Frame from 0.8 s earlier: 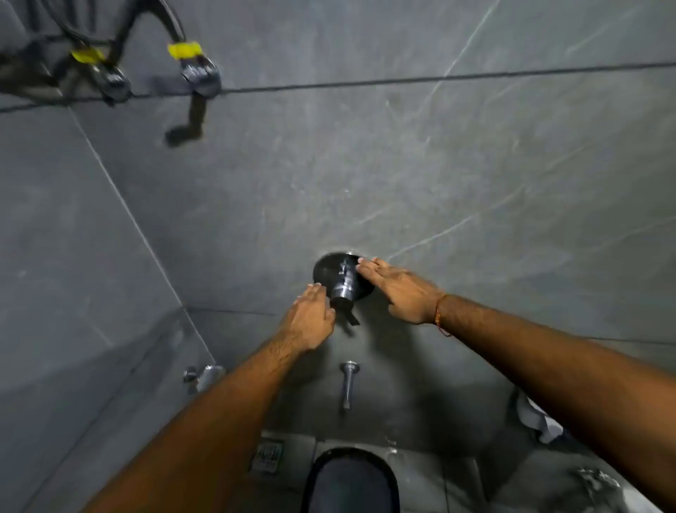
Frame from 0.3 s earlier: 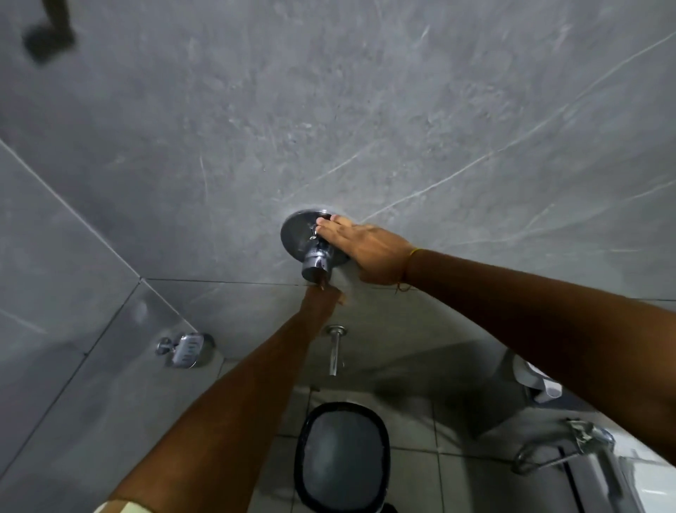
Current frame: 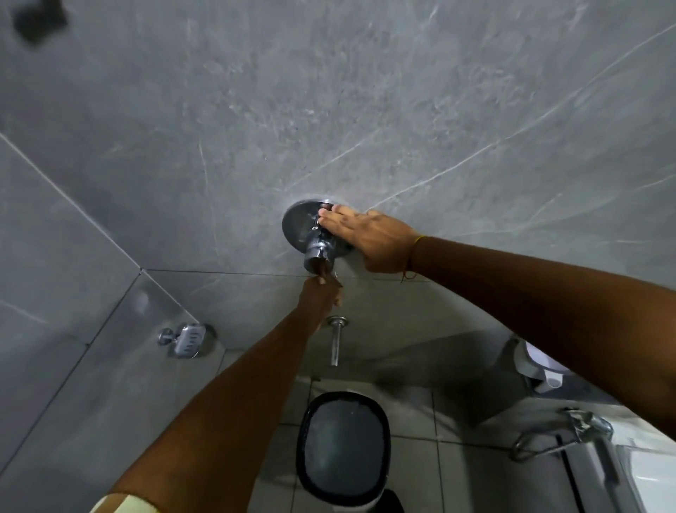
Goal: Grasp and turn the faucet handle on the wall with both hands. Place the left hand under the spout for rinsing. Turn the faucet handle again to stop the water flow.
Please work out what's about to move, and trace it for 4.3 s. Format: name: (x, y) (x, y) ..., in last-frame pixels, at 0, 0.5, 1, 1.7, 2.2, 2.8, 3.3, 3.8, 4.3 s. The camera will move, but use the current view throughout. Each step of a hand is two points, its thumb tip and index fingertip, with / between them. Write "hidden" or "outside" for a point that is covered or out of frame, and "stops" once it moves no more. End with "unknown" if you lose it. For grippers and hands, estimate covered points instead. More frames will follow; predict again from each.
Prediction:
left hand: (336, 286)/(340, 290) (321, 303)/(319, 285) (328, 310)/(309, 274) (332, 309)/(308, 273) (332, 310)/(308, 274) stops
right hand: (362, 247)/(324, 215) (356, 244)/(320, 209) (336, 241)/(306, 217) (329, 257)/(311, 216) (342, 258)/(309, 217) (343, 254)/(307, 217) (343, 252)/(307, 217) (341, 245)/(310, 215) (314, 213)/(329, 214)

